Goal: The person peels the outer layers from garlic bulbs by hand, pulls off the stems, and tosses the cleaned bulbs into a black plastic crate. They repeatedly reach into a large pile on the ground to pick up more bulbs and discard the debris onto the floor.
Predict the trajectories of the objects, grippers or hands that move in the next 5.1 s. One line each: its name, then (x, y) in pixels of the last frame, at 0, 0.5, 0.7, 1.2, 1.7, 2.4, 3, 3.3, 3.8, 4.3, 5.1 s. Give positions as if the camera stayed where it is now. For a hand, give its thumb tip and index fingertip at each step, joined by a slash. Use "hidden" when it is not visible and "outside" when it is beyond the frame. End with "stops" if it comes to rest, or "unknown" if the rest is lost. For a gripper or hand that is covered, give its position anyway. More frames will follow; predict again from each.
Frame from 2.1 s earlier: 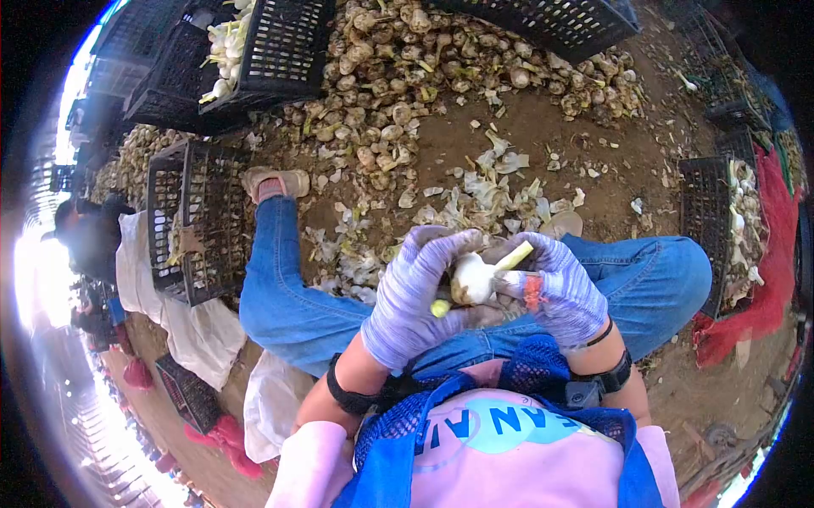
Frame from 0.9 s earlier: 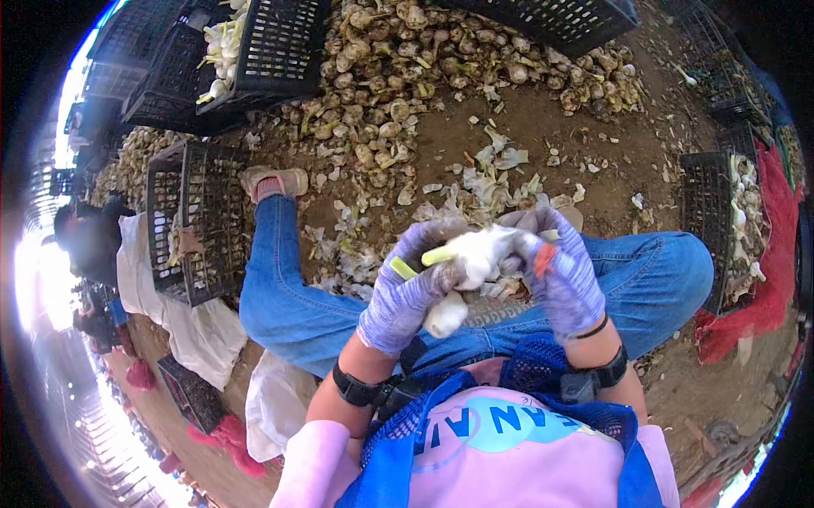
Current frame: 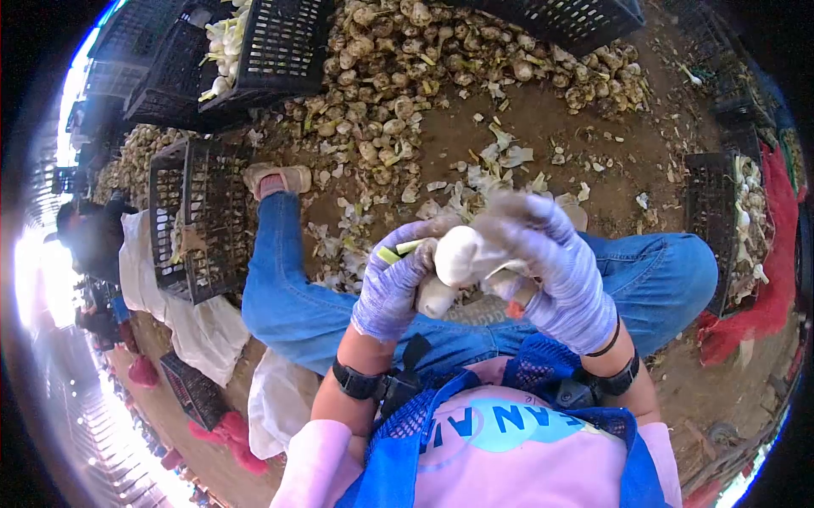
garlic bulb with green stem: (435, 296) (429, 281) (435, 271) hidden hidden hidden hidden hidden hidden hidden hidden
garlic bulb with green stem: (459, 255) (436, 225) (443, 219) hidden hidden hidden hidden hidden hidden hidden hidden
garlic bulb with pale stem: hidden hidden hidden hidden hidden (424, 144) (496, 169) (496, 228) (475, 258) (463, 253) (489, 259)
left hand: (428, 248)/(443, 223) (406, 218)/(430, 213) (407, 218)/(435, 213) outside (399, 163)/(387, 150) (434, 159)/(424, 133) (503, 200)/(482, 137) (500, 268)/(482, 194) (479, 297)/(457, 215) (429, 232)/(466, 209) (497, 287)/(483, 221)
right hand: (508, 267)/(495, 228) (510, 250)/(506, 223) (492, 264)/(488, 234) (506, 245)/(508, 232) (493, 227)/(493, 215) (514, 224)/(503, 209) (530, 182)/(526, 166) (524, 237)/(518, 215) (515, 278)/(508, 242) (554, 242)/(517, 226) (515, 259)/(511, 239)

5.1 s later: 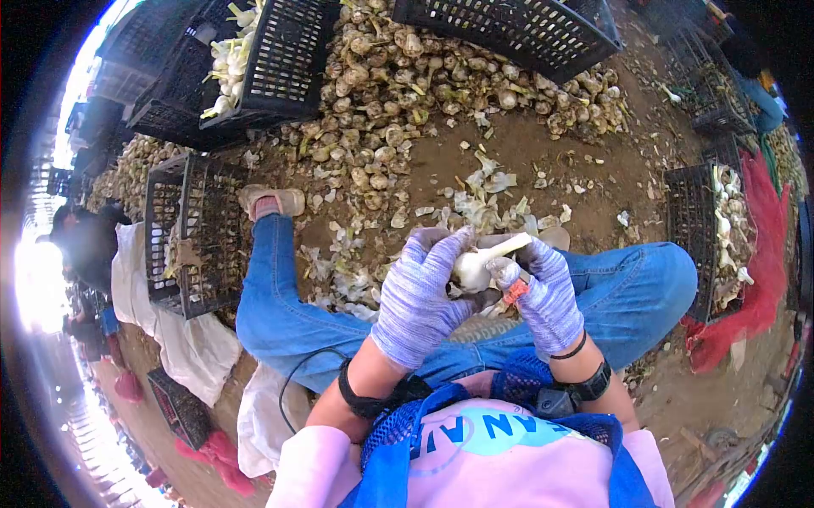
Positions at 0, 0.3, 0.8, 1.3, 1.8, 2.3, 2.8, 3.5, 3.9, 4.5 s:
garlic bulb with pale stem: (473, 269) (474, 278) (468, 261) (478, 255) (468, 261) (467, 264) (463, 254) stops
left hand: (481, 296)/(467, 234) (487, 304)/(473, 237) (480, 295)/(463, 226) (483, 298)/(481, 250) (471, 292)/(456, 241) (463, 290)/(455, 237) (445, 266)/(450, 230) (469, 280)/(466, 246) (467, 279)/(469, 251) (458, 268)/(464, 244)
right hand: (497, 267)/(493, 251) (499, 268)/(492, 258) (516, 267)/(503, 240) (504, 265)/(501, 247) (496, 276)/(493, 249) (496, 270)/(495, 261) (501, 266)/(505, 255) (502, 265)/(497, 252) (489, 273)/(484, 256) (483, 263)/(475, 259)

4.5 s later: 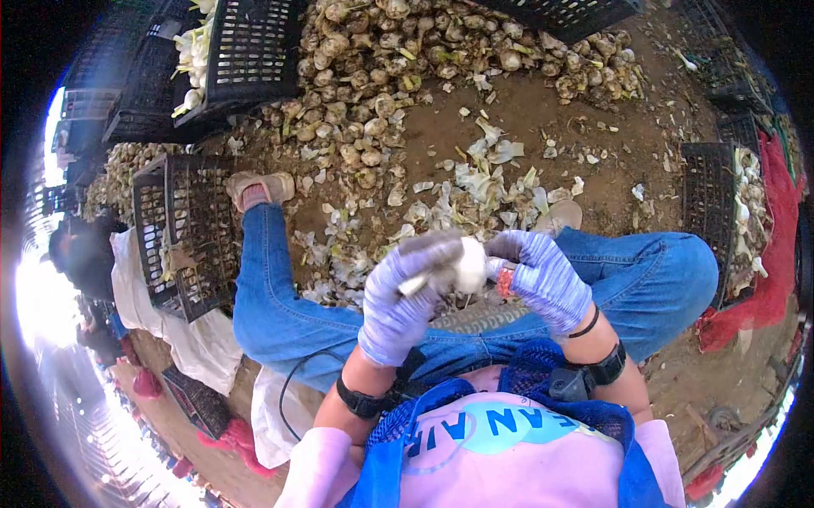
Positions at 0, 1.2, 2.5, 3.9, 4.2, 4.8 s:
garlic bulb with pale stem: (466, 264) (358, 199) (434, 330) (447, 326) (438, 325) (445, 330)
garlic bulb with green stem: hidden hidden (465, 294) (467, 294) (465, 293) (461, 271)
left hand: (459, 287)/(465, 257) (354, 173)/(345, 181) (476, 315)/(456, 259) (482, 320)/(461, 261) (475, 320)/(458, 261) (460, 290)/(448, 243)
right hand: (489, 271)/(479, 263) (471, 229)/(473, 224) (494, 285)/(492, 246) (490, 288)/(494, 242) (497, 298)/(493, 250) (492, 289)/(494, 253)

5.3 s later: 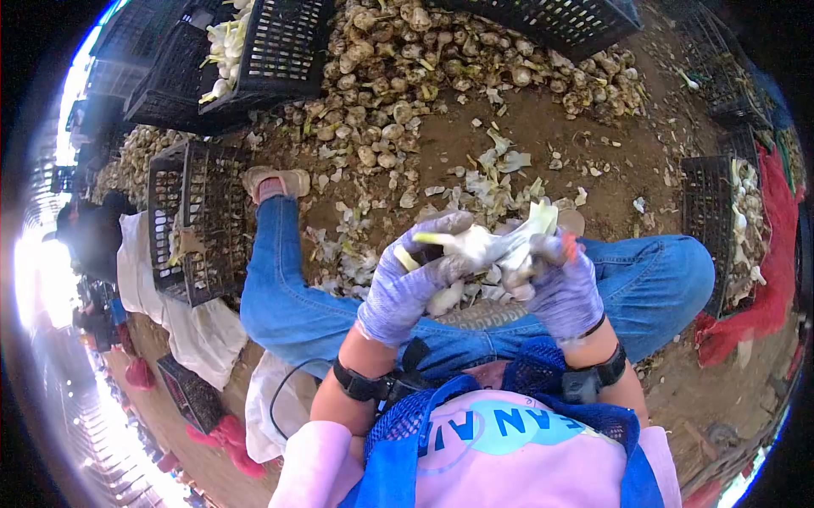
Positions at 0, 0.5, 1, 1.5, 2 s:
garlic bulb with pale stem: (444, 297) (419, 276) (450, 285) (461, 286) (464, 295)
garlic bulb with green stem: (471, 249) (430, 229) (466, 231) (470, 233) (475, 246)
papery garlic peel: (524, 241) (582, 197) hidden hidden hidden
left hand: (461, 265)/(460, 222) (405, 237)/(413, 209) (421, 230)/(451, 221) (453, 242)/(451, 238) (458, 255)/(454, 255)
right hand: (555, 237)/(516, 228) (619, 209)/(587, 192) (492, 257)/(492, 224) (489, 257)/(495, 226) (508, 245)/(502, 235)

